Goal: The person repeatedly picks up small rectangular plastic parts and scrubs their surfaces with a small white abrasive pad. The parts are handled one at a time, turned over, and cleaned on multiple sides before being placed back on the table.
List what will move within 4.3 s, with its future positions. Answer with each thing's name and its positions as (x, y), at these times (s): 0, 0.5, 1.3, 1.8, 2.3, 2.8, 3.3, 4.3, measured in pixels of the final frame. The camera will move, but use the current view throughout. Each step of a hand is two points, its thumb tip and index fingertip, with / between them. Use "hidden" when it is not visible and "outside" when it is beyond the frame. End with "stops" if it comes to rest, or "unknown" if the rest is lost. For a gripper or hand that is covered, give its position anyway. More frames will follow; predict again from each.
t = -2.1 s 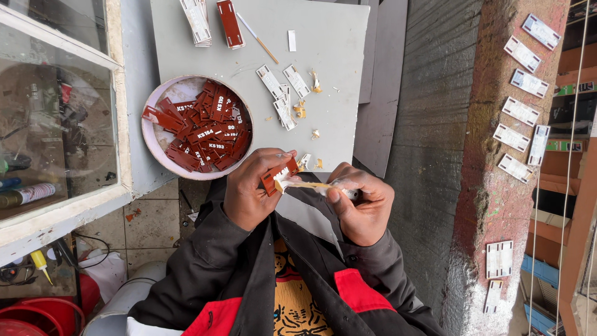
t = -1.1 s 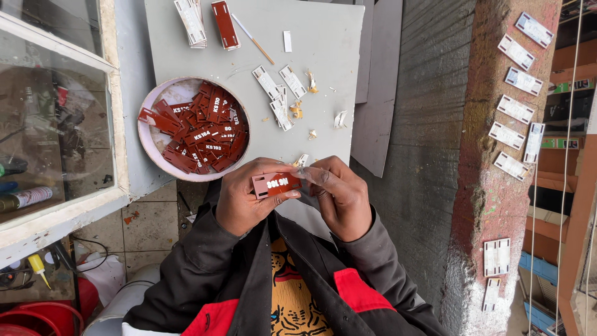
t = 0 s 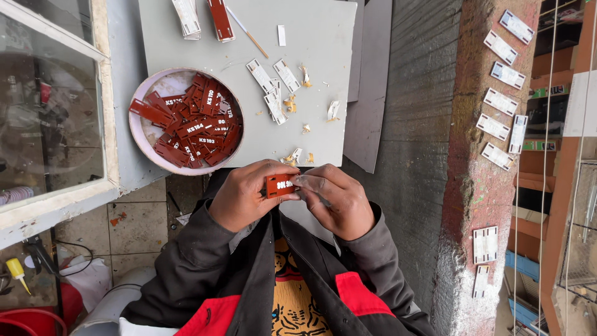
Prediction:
red plastic tag with white lettering: (282, 185) (292, 140) (272, 149) (284, 148) (286, 150) (289, 151) stops
small gray scraper blade: hidden (330, 144) (297, 157) (305, 159) (305, 158) (309, 160) (310, 163) (304, 161)
left hand: (298, 195)/(298, 171) (313, 153)/(309, 130) (282, 155)/(281, 130) (272, 147)/(290, 128) (272, 151)/(289, 131) (275, 152)/(293, 134) stops
right hand: (297, 189)/(293, 185) (331, 154)/(331, 143) (298, 160)/(297, 149) (306, 161)/(311, 152) (306, 159)/(310, 153) (309, 160)/(314, 156) (310, 162)/(316, 157) (306, 163)/(310, 156)

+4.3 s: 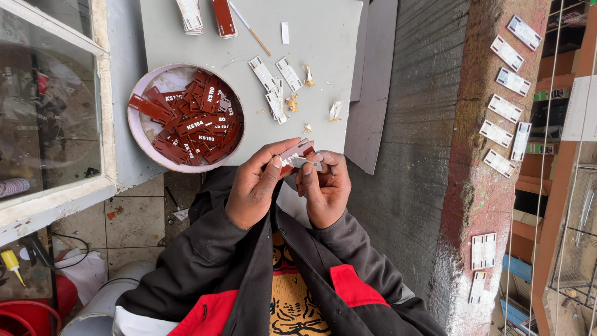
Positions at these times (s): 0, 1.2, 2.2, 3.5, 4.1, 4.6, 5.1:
red plastic tag with white lettering: (294, 157) (284, 148) (287, 146) (296, 163) (281, 155) (290, 161) (292, 163)
left hand: (278, 157)/(297, 139) (278, 152)/(275, 137) (282, 154)/(284, 132) (252, 152)/(246, 115) (270, 152)/(283, 131) (283, 159)/(292, 149) (286, 166)/(292, 162)
right hand: (310, 166)/(314, 160) (296, 164)/(301, 153) (303, 165)/(301, 159) (312, 157)/(310, 168) (317, 159)/(302, 158) (311, 162)/(315, 153) (311, 161)/(316, 155)

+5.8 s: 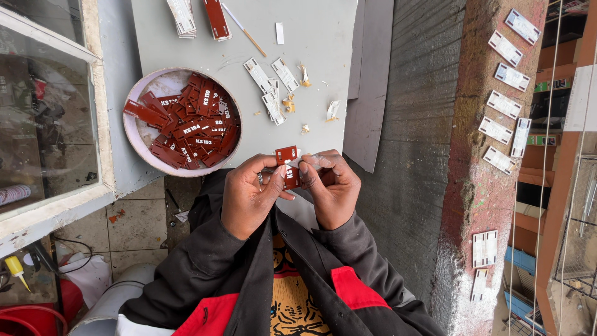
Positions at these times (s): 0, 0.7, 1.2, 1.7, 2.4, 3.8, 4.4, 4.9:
left hand: (283, 169)/(288, 165) (283, 170)/(288, 164) (281, 168)/(285, 163) (279, 169)/(285, 165) (277, 164)/(283, 164) (272, 160)/(280, 156) stops
right hand: (302, 164)/(307, 157) (303, 165)/(308, 160) (302, 164)/(307, 159) (301, 164)/(306, 158) (306, 166)/(311, 162) (303, 168)/(308, 167) (305, 166)/(309, 166) (307, 169)/(311, 171)

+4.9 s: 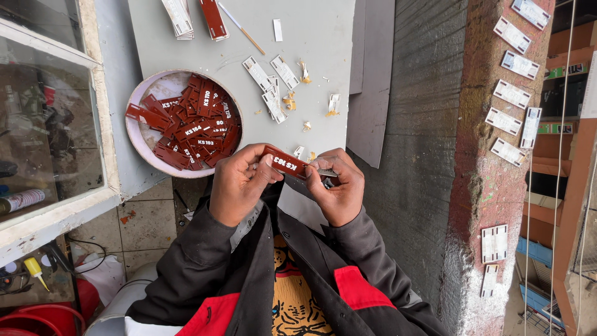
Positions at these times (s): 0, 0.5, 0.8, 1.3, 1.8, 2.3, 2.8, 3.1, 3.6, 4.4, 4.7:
left hand: (272, 159)/(277, 151) (273, 159)/(282, 152) (275, 162)/(284, 155) (283, 164)/(282, 157) (281, 164)/(283, 157) (281, 165)/(283, 158) (283, 164)/(284, 157) (280, 164)/(283, 157) (277, 162)/(284, 154) (269, 154)/(269, 142) (236, 154)/(227, 120)

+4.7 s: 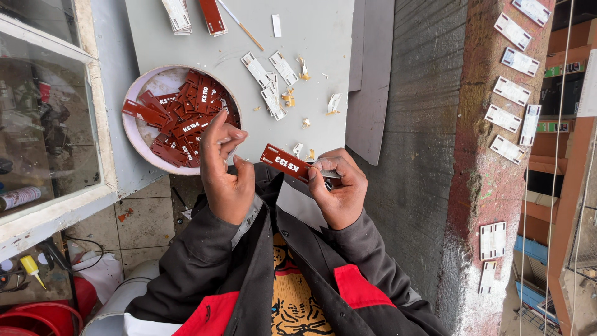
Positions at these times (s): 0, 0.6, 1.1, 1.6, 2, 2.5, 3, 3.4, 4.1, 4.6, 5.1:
small gray scraper blade: (328, 175) (328, 174) (327, 175) (325, 176) (325, 176) (324, 176) (324, 177) (324, 176) (315, 180) stops
left hand: (235, 151)/(227, 117) (293, 172)/(291, 150) (290, 165)/(289, 149) (289, 166)/(287, 150) (288, 166)/(287, 151) (287, 165)/(286, 152) (286, 166)/(286, 152) (283, 166)/(290, 137) (279, 163)/(293, 147) (277, 164)/(290, 151) (276, 166)/(290, 153)
right hand: (311, 166)/(315, 172) (309, 165)/(313, 171) (307, 166)/(312, 170) (307, 168)/(310, 172) (305, 169)/(308, 174) (304, 169)/(307, 174) (305, 168)/(309, 173) (307, 167)/(308, 176) (293, 173)/(296, 179) stops

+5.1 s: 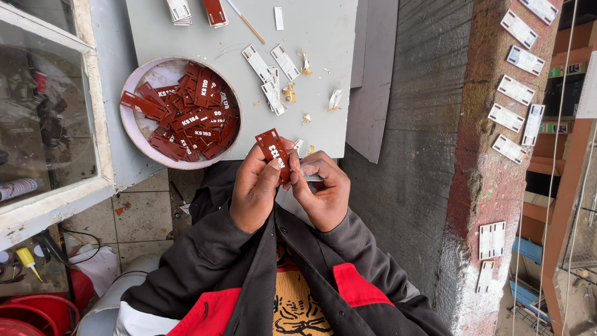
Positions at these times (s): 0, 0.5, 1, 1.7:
red plastic tag with white lettering: (275, 155) (277, 154) (279, 155) (304, 146)
small gray scraper blade: (313, 177) (316, 176) (320, 176) (339, 169)
left hand: (277, 161)/(290, 148) (281, 165)/(293, 143) (238, 132)/(252, 126) (304, 171)/(287, 119)
right hand: (291, 172)/(295, 176) (294, 170)/(297, 176) (298, 167)/(301, 180) (323, 156)/(321, 177)

